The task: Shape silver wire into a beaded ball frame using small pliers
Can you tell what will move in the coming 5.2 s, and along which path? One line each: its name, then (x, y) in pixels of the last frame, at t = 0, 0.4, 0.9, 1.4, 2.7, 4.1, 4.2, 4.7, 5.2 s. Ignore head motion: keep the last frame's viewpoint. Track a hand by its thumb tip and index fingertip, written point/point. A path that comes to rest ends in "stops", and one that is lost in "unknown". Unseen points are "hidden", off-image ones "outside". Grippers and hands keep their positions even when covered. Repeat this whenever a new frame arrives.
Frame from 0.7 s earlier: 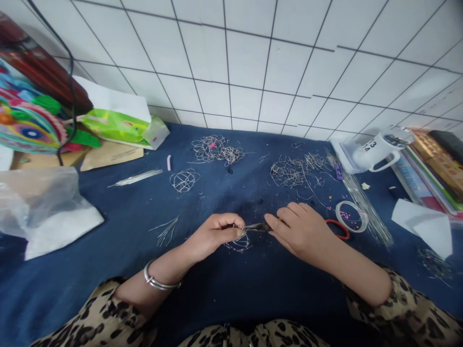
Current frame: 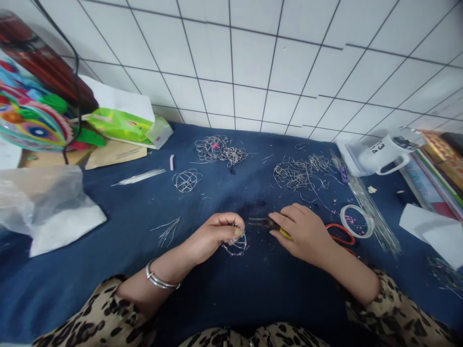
small yellow-handled pliers: (271, 224) (272, 230) (266, 236) (268, 236) (266, 237) (255, 242) (256, 244) (271, 238) (263, 238)
beaded silver wire ball frame: (234, 242) (234, 244) (236, 243) (236, 242) (217, 233) (220, 239) (220, 239) (226, 237) (227, 238)
left hand: (242, 232)/(241, 235) (243, 233)/(241, 236) (245, 234)/(243, 238) (245, 233)/(244, 237) (227, 228)/(226, 232) (228, 233)/(233, 236) (228, 233)/(233, 237) (234, 233)/(233, 238) (234, 235)/(235, 240)
right hand: (276, 232)/(271, 218) (277, 238)/(271, 225) (272, 243)/(267, 231) (274, 244)/(270, 232) (270, 244)/(271, 236) (257, 247)/(267, 261) (257, 248)/(270, 258) (275, 245)/(281, 243) (271, 245)/(276, 242)

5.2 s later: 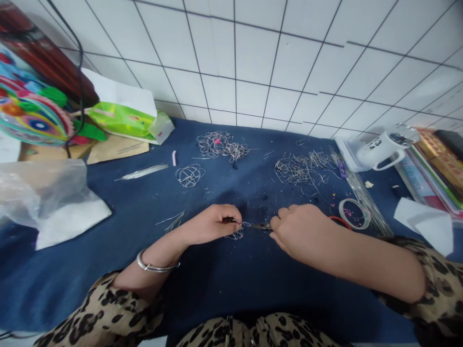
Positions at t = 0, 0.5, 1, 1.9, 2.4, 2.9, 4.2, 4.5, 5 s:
small yellow-handled pliers: (268, 227) (265, 228) (265, 228) (273, 217) (271, 216) (269, 222) stops
left hand: (239, 226)/(240, 230) (239, 225)/(241, 230) (240, 225)/(243, 229) (244, 226)/(244, 229) (243, 219)/(244, 221) (244, 223)/(245, 226) (244, 219)/(245, 221) (244, 222)/(244, 224) (243, 223)/(244, 225)
right hand: (275, 234)/(281, 232) (276, 234)/(278, 233) (275, 234)/(278, 233) (277, 222)/(280, 220) (275, 225)/(274, 219) (272, 228)/(270, 219) stops

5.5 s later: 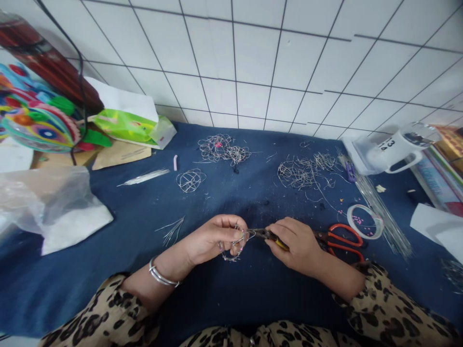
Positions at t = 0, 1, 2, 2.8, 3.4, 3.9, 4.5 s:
small yellow-handled pliers: (268, 234) (275, 225) (270, 234) (268, 235) (267, 239) stops
beaded silver wire ball frame: (232, 246) (234, 238) (239, 236) (237, 239) (234, 243) stops
right hand: (271, 241)/(267, 232) (276, 234)/(274, 225) (273, 244)/(271, 233) (271, 242)/(270, 231) (268, 248)/(264, 237) (266, 247)/(264, 237) (268, 244)/(266, 231)

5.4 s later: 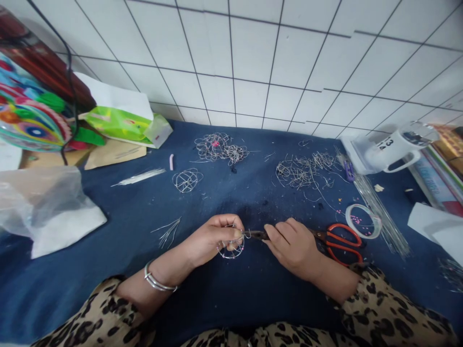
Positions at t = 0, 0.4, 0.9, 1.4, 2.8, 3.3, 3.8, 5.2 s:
beaded silver wire ball frame: (231, 244) (234, 238) (234, 238) (233, 238) (232, 239) (236, 238) (237, 238) (242, 236)
left hand: (242, 234)/(239, 236) (245, 227)/(244, 231) (244, 228)/(243, 233) (244, 231)/(241, 233) (243, 232)/(241, 236) (246, 230)/(245, 234) (245, 229)/(245, 234) (247, 230)/(248, 232)
right hand: (268, 242)/(266, 228) (264, 243)/(264, 233) (265, 248)/(263, 236) (267, 246)/(265, 232) (268, 245)/(267, 232) (270, 244)/(268, 232) (267, 244)/(265, 238) (265, 250)/(269, 257)

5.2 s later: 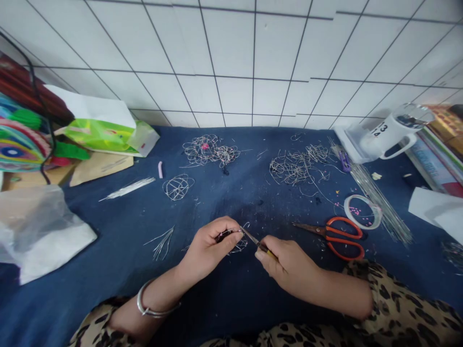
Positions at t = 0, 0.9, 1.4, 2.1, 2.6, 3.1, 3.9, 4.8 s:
right hand: (261, 254)/(266, 261) (258, 256)/(265, 260) (258, 259)/(261, 250) (259, 255)/(260, 242) (259, 252)/(260, 237) (261, 250)/(261, 238) (262, 250)/(263, 248) (263, 250)/(262, 239)

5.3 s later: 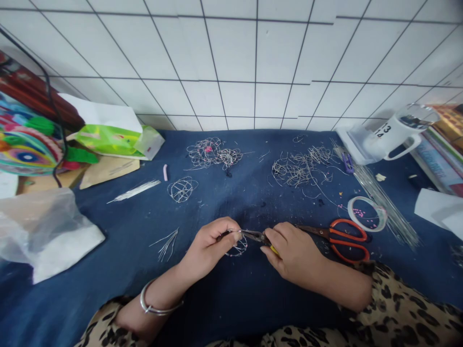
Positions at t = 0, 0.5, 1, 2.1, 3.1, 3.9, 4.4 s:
right hand: (266, 248)/(265, 235) (267, 248)/(265, 234) (266, 249)/(264, 237) (268, 251)/(264, 243) (272, 244)/(270, 233) stops

